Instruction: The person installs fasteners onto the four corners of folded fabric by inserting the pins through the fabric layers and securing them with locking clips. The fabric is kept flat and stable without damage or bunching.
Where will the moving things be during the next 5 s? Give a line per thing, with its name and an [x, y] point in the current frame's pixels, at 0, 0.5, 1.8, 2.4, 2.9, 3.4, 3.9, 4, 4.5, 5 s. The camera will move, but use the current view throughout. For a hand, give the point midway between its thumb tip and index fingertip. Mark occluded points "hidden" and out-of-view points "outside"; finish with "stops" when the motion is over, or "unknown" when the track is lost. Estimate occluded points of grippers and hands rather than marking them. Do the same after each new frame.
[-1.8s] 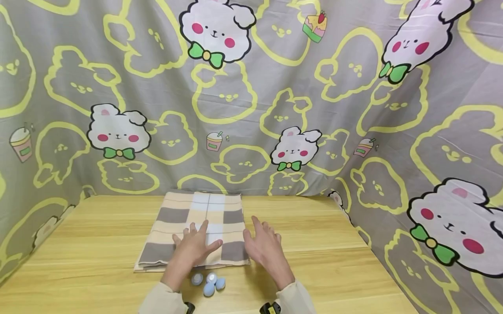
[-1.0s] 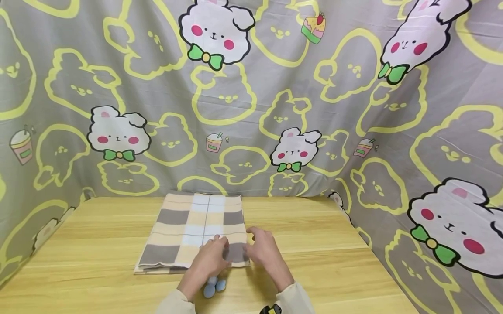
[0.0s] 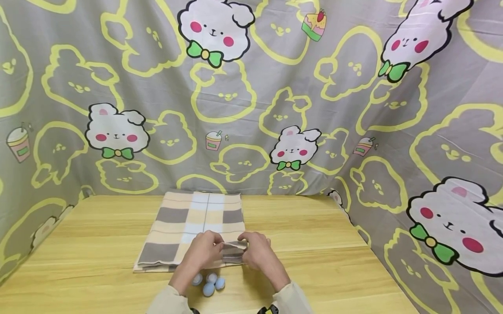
left hand: [223, 249] [225, 246] [231, 243] [230, 242] [229, 241] [229, 241] [230, 242] stops
right hand: [243, 251] [240, 241] [250, 232] [270, 248] [271, 256] [272, 248] [246, 246] [244, 246] [240, 247] [240, 249]

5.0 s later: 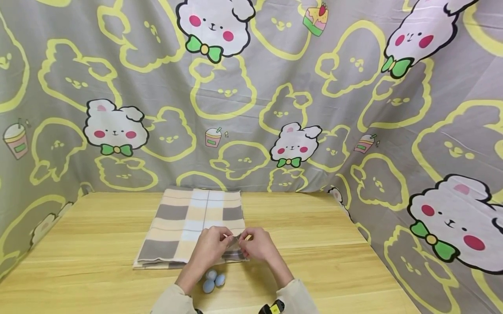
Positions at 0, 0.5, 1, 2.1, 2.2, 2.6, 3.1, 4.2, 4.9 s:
left hand: [233, 241] [234, 243] [236, 245] [234, 240] [233, 240] [233, 240] [232, 239] [232, 239] [214, 246]
right hand: [240, 247] [239, 245] [236, 240] stops

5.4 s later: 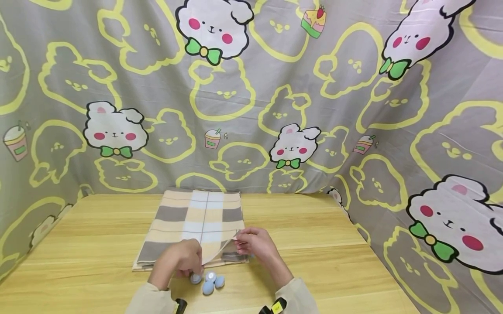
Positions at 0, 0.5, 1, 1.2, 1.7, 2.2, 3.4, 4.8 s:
round blue fastener cap: [196, 278] [196, 279] [197, 270] [203, 258] [215, 232] [227, 225] [233, 228] [234, 232]
left hand: [198, 274] [197, 276] [199, 267] [208, 255] [220, 233] [228, 225] [234, 230] [233, 230]

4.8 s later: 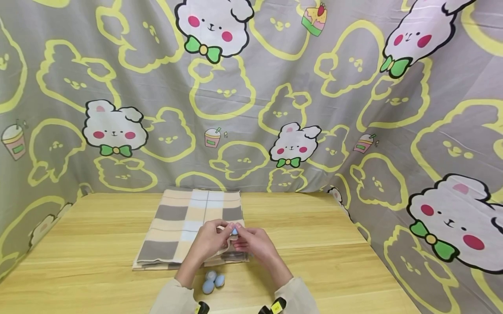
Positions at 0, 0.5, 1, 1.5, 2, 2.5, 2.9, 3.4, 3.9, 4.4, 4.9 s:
round blue fastener cap: [234, 231] [235, 230] [233, 231] [233, 234] [235, 231] [235, 230] [233, 230] [209, 217] [181, 220] [180, 226] [177, 228]
left hand: [233, 229] [233, 229] [232, 230] [232, 232] [236, 243] [235, 243] [232, 241] [207, 226] [179, 229] [176, 231] [212, 232]

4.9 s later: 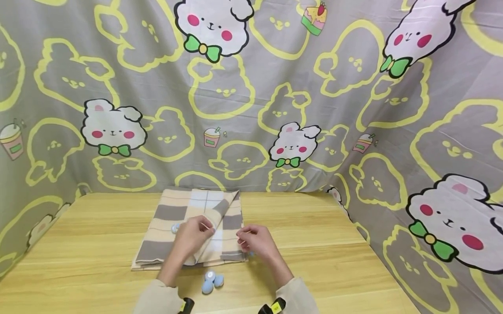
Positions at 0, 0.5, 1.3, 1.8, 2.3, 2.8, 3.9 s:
left hand: [211, 232] [225, 258] [220, 251] [230, 244] [231, 243] [228, 242] [224, 237]
right hand: [237, 237] [238, 251] [240, 249] [237, 241] [235, 241] [244, 234] [268, 254]

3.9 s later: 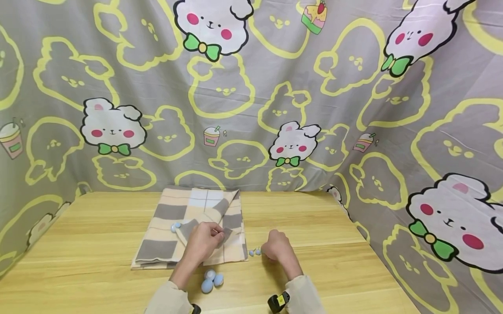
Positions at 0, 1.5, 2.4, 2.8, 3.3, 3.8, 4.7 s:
left hand: [223, 237] [224, 237] [224, 234] [226, 236] [229, 237] [228, 233] [232, 242]
right hand: [268, 253] [235, 242] [232, 241] [232, 242] [231, 243] [232, 243] [232, 238]

